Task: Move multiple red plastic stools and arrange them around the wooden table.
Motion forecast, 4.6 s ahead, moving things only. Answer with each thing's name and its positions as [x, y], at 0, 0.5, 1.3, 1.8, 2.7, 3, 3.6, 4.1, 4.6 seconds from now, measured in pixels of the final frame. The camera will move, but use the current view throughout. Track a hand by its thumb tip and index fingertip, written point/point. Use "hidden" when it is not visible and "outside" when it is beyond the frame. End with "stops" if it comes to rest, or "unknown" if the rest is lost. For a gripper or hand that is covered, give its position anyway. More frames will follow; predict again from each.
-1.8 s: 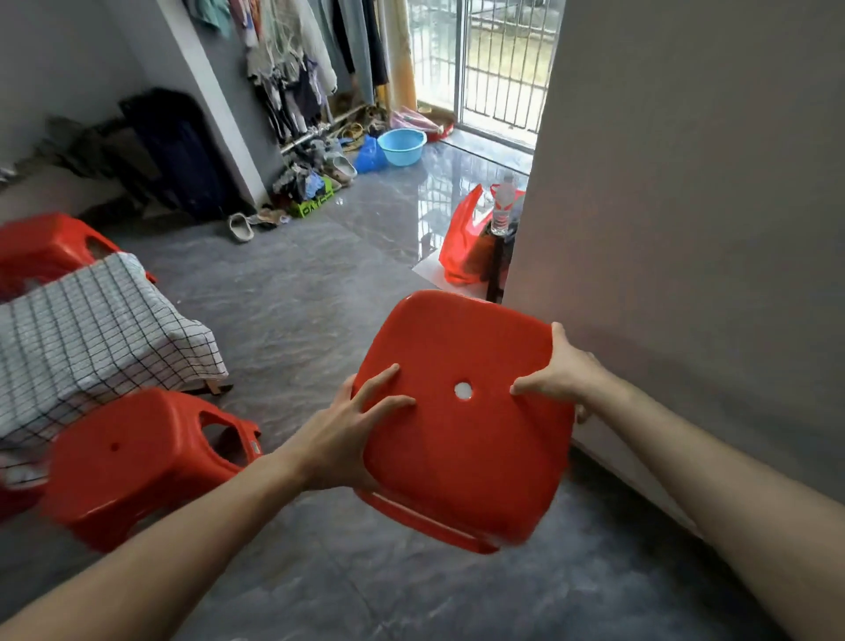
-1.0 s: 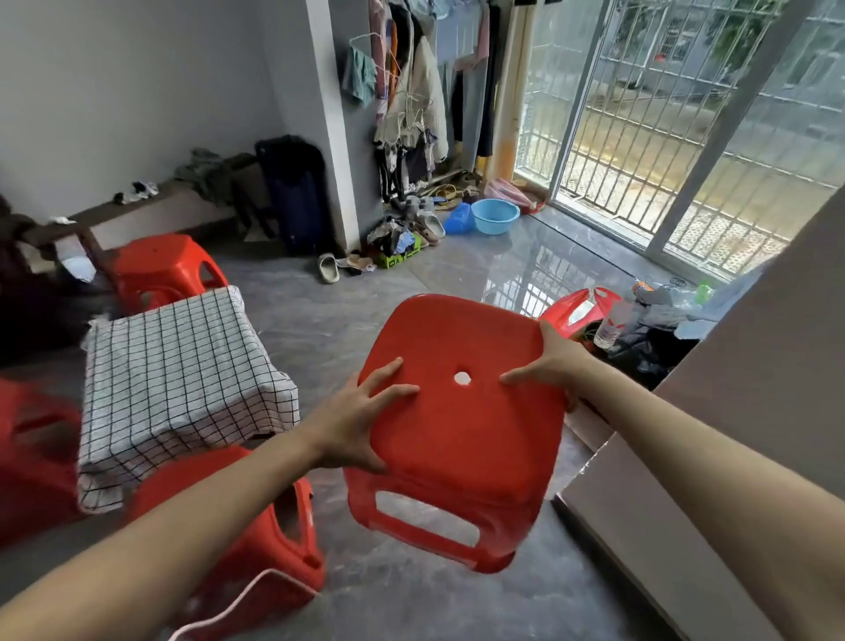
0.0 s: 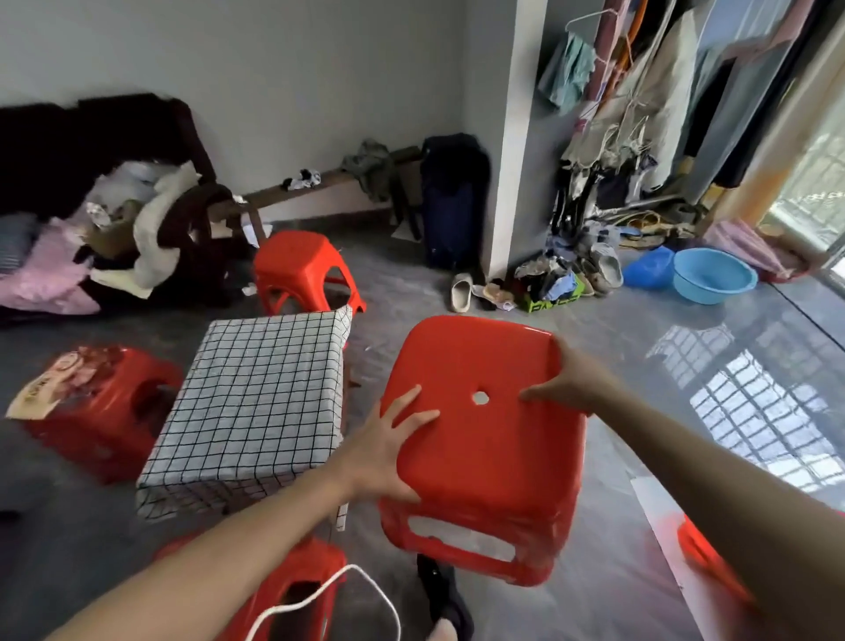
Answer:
red plastic stool: [481, 434] [473, 417] [459, 435] [452, 428] [429, 426] stops
left hand: [424, 504]/[440, 409] [420, 399]/[428, 344] [433, 406]/[426, 372] [424, 408]/[420, 372] [412, 261]/[405, 243] [432, 244]/[428, 229] [520, 190]/[511, 171] [493, 163]/[482, 149] [427, 162]/[413, 156]
right hand: [515, 398]/[547, 336] [483, 336]/[505, 301] [463, 360]/[465, 328] [460, 359]/[463, 327] [477, 248]/[475, 219] [504, 229]/[504, 200] [584, 177]/[575, 151] [532, 146]/[519, 130] [458, 136]/[443, 129]

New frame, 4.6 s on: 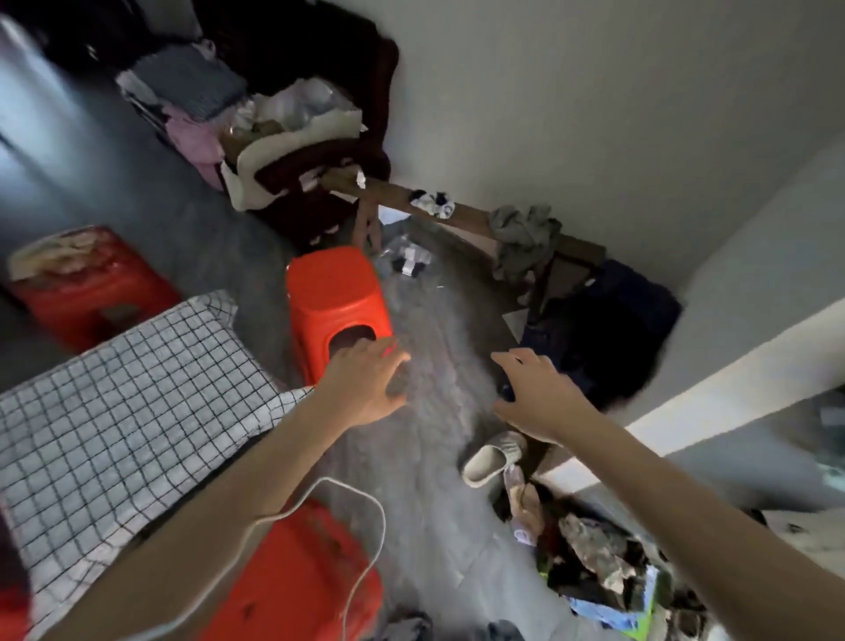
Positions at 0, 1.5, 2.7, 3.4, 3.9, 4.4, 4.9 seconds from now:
left hand: [401, 399]/[401, 363] [321, 315]/[304, 286] [332, 326]/[311, 301] [334, 327]/[311, 303] [335, 326]/[313, 304] [290, 301]/[275, 293] [232, 359]/[198, 353]
right hand: [497, 400]/[496, 357] [364, 291]/[365, 265] [365, 309]/[345, 273] [365, 308]/[344, 272] [364, 303]/[344, 273] [310, 267]/[288, 245] [250, 308]/[204, 291]

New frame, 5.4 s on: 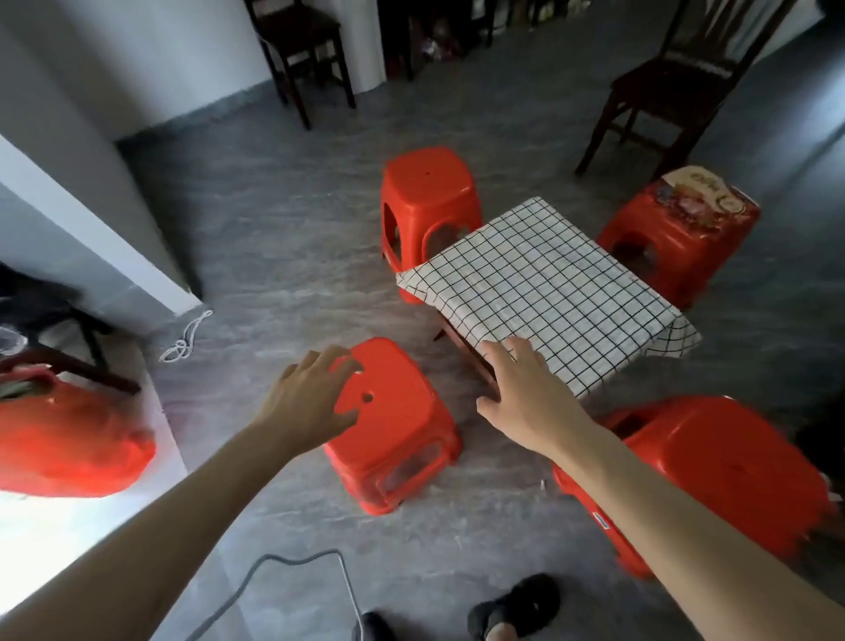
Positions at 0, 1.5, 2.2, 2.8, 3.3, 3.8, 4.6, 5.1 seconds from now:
red plastic stool: [387, 420] [387, 420] [389, 424] [395, 415] [403, 410] [389, 403] stops
left hand: [359, 413]/[363, 366] [237, 366]/[275, 346] [297, 415]/[331, 379] [316, 406]/[349, 378] [327, 404]/[362, 375] [323, 381]/[353, 359] [195, 249]/[232, 228] [132, 160]/[161, 136]
right hand: [478, 396]/[487, 339] [286, 399]/[358, 400] [319, 456]/[375, 443] [337, 450]/[389, 428] [352, 449]/[404, 424] [356, 417]/[397, 407] [238, 259]/[269, 256] [181, 156]/[209, 161]

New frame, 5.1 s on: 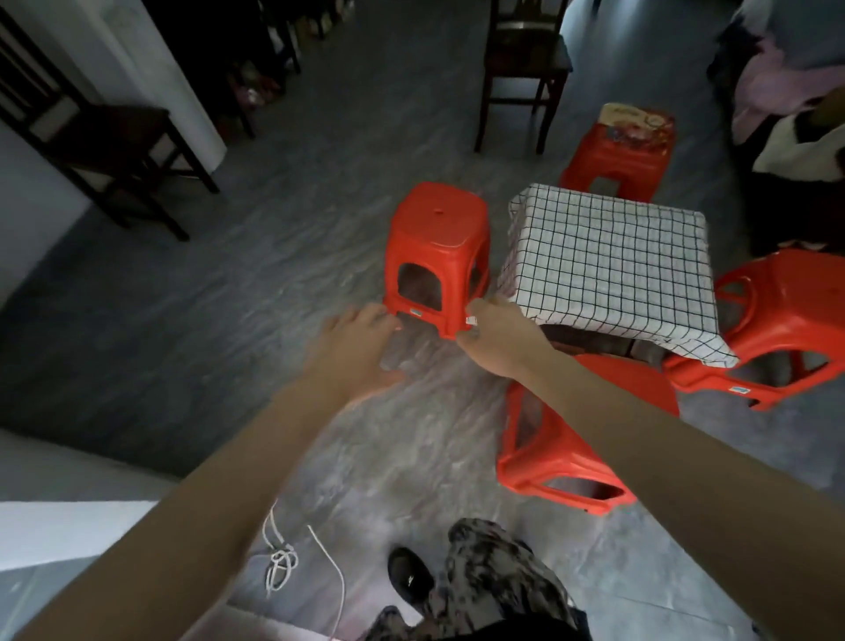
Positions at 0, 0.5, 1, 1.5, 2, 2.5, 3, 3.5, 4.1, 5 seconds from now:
red plastic stool: [438, 251] [438, 251] [438, 251] [438, 251] [438, 251] [438, 251] [438, 251] [441, 255] [445, 265] [453, 278]
left hand: [406, 375]/[400, 325] [344, 260]/[355, 229] [348, 167]/[364, 147] [305, 110]/[328, 99] [335, 83]/[360, 80] [387, 78]/[410, 83] [403, 114]/[424, 126] [405, 186]/[432, 191] [406, 198]/[439, 198] [409, 203]/[439, 199]
right hand: [459, 332]/[468, 318] [418, 254]/[432, 247] [411, 179]/[425, 178] [377, 140]/[397, 149] [391, 141]/[406, 154] [411, 133]/[424, 148] [387, 160]/[404, 176] [389, 211]/[416, 221] [392, 218]/[420, 232] [397, 228]/[431, 240]

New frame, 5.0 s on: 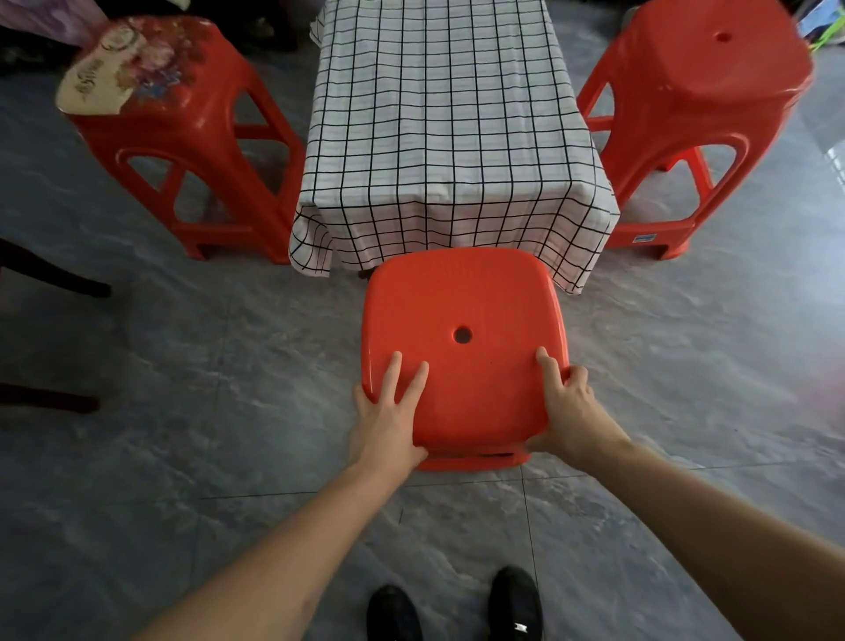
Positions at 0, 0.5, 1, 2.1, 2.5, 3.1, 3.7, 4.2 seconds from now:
left hand: [428, 447]/[425, 357] [397, 457]/[407, 376] [396, 348]/[397, 181] unknown
right hand: [521, 451]/[543, 347] [549, 439]/[553, 374] [741, 320]/[747, 179] unknown

